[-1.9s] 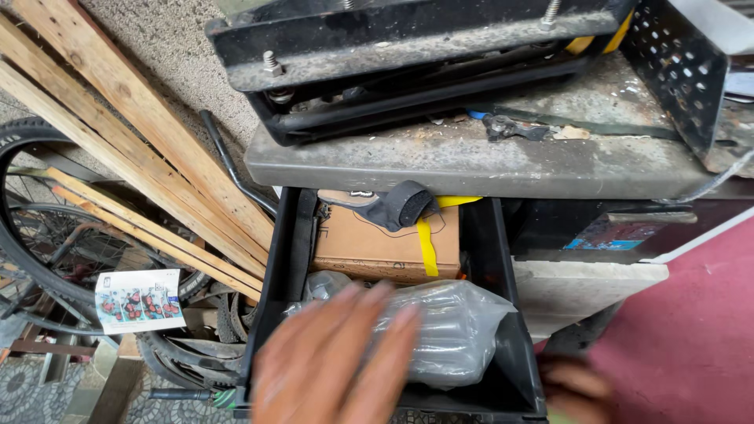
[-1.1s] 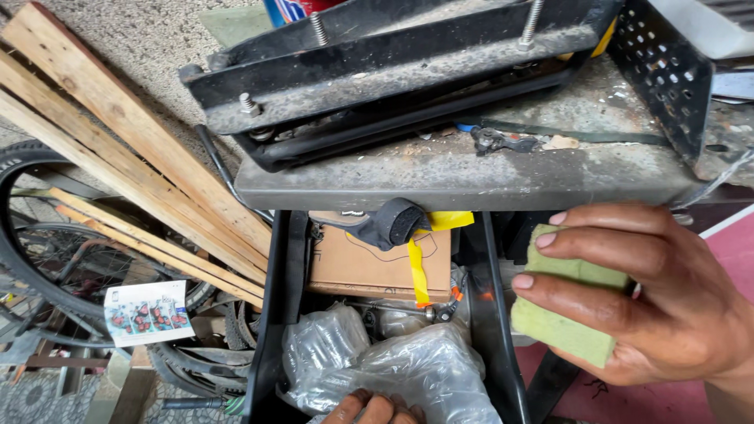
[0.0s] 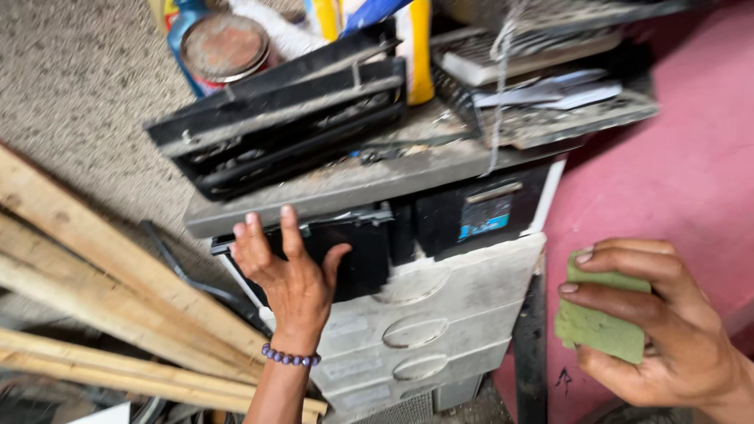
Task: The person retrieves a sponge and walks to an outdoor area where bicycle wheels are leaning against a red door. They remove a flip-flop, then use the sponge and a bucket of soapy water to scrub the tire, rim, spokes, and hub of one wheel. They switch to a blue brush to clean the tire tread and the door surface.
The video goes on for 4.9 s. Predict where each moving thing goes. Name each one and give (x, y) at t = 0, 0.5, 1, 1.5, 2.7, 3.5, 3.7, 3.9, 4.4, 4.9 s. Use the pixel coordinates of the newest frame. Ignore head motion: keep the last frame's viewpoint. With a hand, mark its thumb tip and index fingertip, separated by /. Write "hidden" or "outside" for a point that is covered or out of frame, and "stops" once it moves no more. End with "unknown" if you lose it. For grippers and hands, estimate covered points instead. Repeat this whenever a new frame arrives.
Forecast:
green sponge: (602, 309) outside (545, 417) (452, 385) outside outside outside outside outside outside
black plastic drawer: (309, 257) (288, 242) (288, 242) hidden hidden hidden hidden hidden hidden hidden
left hand: (348, 243)/(292, 208) (426, 341)/(403, 306) (447, 415)/(474, 386) outside/(432, 357) (320, 407)/(358, 399) outside outside outside outside/(306, 420) outside
right hand: (582, 334)/(577, 288) (646, 423)/(695, 381) outside/(571, 384) (426, 411)/(482, 366) outside outside outside outside (279, 422)/outside outside

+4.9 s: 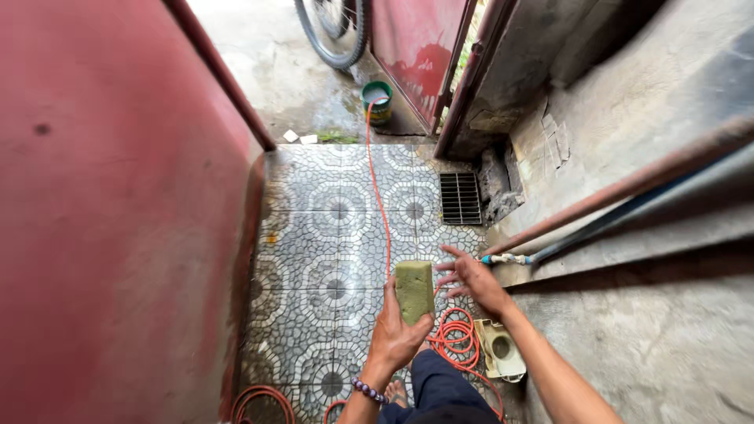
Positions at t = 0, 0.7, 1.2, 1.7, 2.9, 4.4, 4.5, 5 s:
green sponge: (413, 291) (415, 198) (398, 191) (355, 135) (354, 32) outside outside outside
bicycle rear wheel with knobby tire: (332, 21) (332, 21) (332, 21) (332, 21) (332, 21) outside outside (327, 29)
left hand: (428, 315)/(395, 274) (415, 213)/(406, 187) (395, 202)/(397, 183) (347, 144)/(354, 129) outside outside outside outside
right hand: (453, 270)/(446, 252) (540, 315)/(552, 299) (487, 273)/(507, 265) (454, 251)/(477, 250) (342, 34)/(362, 32) outside outside outside

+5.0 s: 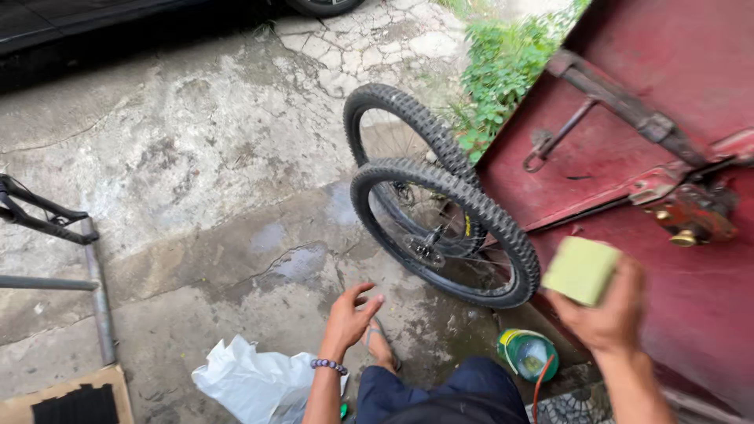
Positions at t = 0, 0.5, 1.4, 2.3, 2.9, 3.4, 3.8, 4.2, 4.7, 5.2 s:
green sponge: (581, 271) (342, 218) (390, 136) (386, 131) (324, 77) (303, 173) (308, 171) (300, 145) (298, 110) (258, 69)
gray flip-flop: hidden hidden hidden (267, 214) (264, 165) (264, 165) (264, 165) (283, 153) (276, 103) (266, 52)
left hand: (383, 295)/(373, 279) (352, 234)/(353, 208) (293, 140)/(308, 132) (239, 169)/(241, 187) (252, 160)/(253, 163) (243, 174)/(241, 177) (274, 154)/(269, 151) (287, 145)/(282, 144) (251, 81)/(266, 82) (233, 39)/(247, 39)
right hand: (548, 280)/(599, 244) (342, 246)/(355, 190) (366, 143)/(405, 133) (377, 140)/(384, 127) (313, 87)/(318, 74) (298, 164)/(306, 169) (306, 165)/(312, 168) (297, 139)/(302, 142) (306, 93)/(306, 97) (273, 50)/(276, 51)

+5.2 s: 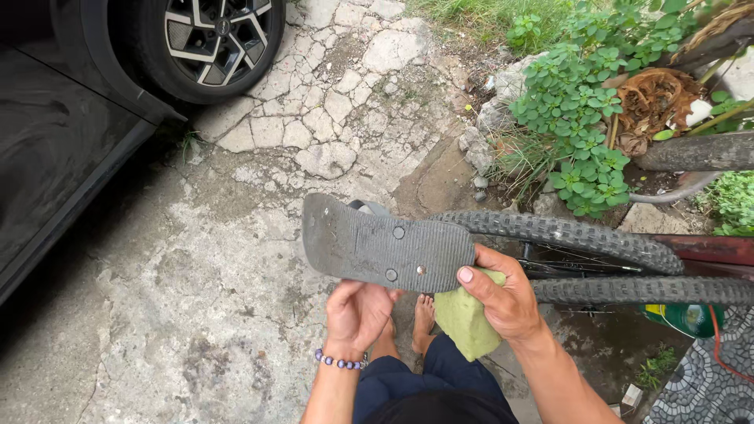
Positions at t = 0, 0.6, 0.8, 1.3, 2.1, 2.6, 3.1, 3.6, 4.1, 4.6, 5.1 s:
green sponge: (469, 318) (478, 292) (452, 290) (446, 296) (530, 270) (598, 270) (457, 386) outside outside outside outside
gray flip-flop: (386, 245) (340, 249) (344, 247) (350, 233) (390, 251) (362, 252) (476, 280) (501, 402) (510, 415) stops
left hand: (354, 275)/(368, 258) (391, 287)/(392, 274) (397, 294)/(398, 281) (389, 305)/(390, 290) (402, 288)/(398, 281) (375, 288)/(371, 280) (470, 307)/(475, 295) (405, 320)/(406, 315) (407, 328)/(407, 321) (488, 415)/(485, 399) outside
right hand: (464, 274)/(443, 258) (456, 304)/(474, 290) (431, 314)/(446, 302) (415, 330)/(431, 314) (568, 254)/(581, 257) (672, 243)/(677, 230) (508, 358)/(496, 355) outside outside outside outside

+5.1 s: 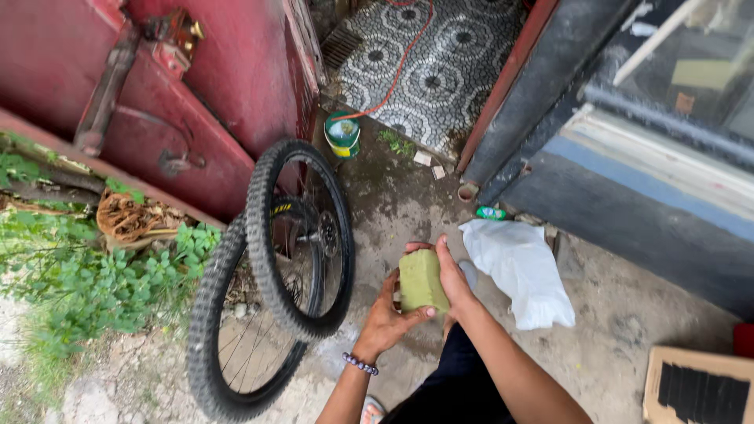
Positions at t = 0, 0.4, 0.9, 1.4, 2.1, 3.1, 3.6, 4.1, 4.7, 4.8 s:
green sponge: (422, 281) (431, 211) (400, 134) (360, 105) (305, 70) (305, 70) (313, 83) (324, 121) hidden hidden
bicycle rear wheel with knobby tire: (302, 239) (302, 239) (302, 239) (304, 227) (309, 254) hidden hidden (304, 275) (316, 269) (312, 269)
left hand: (432, 312)/(401, 272) (455, 190)/(435, 165) (382, 126)/(358, 110) (283, 169)/(251, 170) (310, 214)/(286, 217) unknown
right hand: (444, 237)/(411, 246) (457, 157)/(447, 156) (412, 91)/(415, 75) (355, 68)/(363, 51) (374, 109)/(378, 105) (329, 100)/(324, 88) (322, 96)/(316, 79) (331, 119)/(323, 118) (325, 143)/(320, 142) (323, 143)/(318, 141)

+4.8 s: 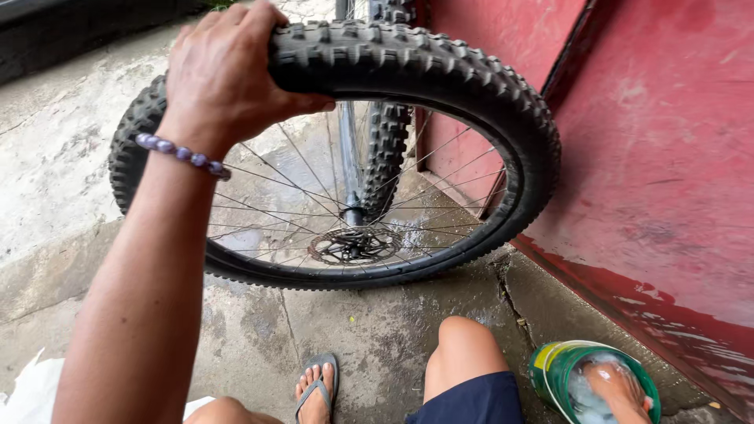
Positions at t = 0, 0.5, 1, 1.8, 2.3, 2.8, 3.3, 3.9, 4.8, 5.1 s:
bicycle rear wheel with knobby tire: (348, 171) (330, 184) (211, 260) (165, 292) (126, 285) (120, 266) (121, 255) (97, 235) (348, 162) (350, 169)
bicycle front wheel with knobby tire: (377, 130) (377, 130) (377, 130) (377, 130) (338, 41) (340, 31) (356, 28) (323, 52) stops
left hand: (327, 105)/(279, 39) (272, 128)/(221, 71) (122, 256)/(60, 208) (90, 254)/(3, 209) outside outside (14, 225)/outside outside (344, 69)/(290, 4) (352, 81)/(304, 16)
right hand: (576, 375)/(586, 371) (570, 368)/(581, 366) (556, 391)/(561, 376) (564, 304)/(590, 287) outside outside outside (382, 81)/(383, 23) (562, 380)/(573, 373) (555, 368)/(577, 349)

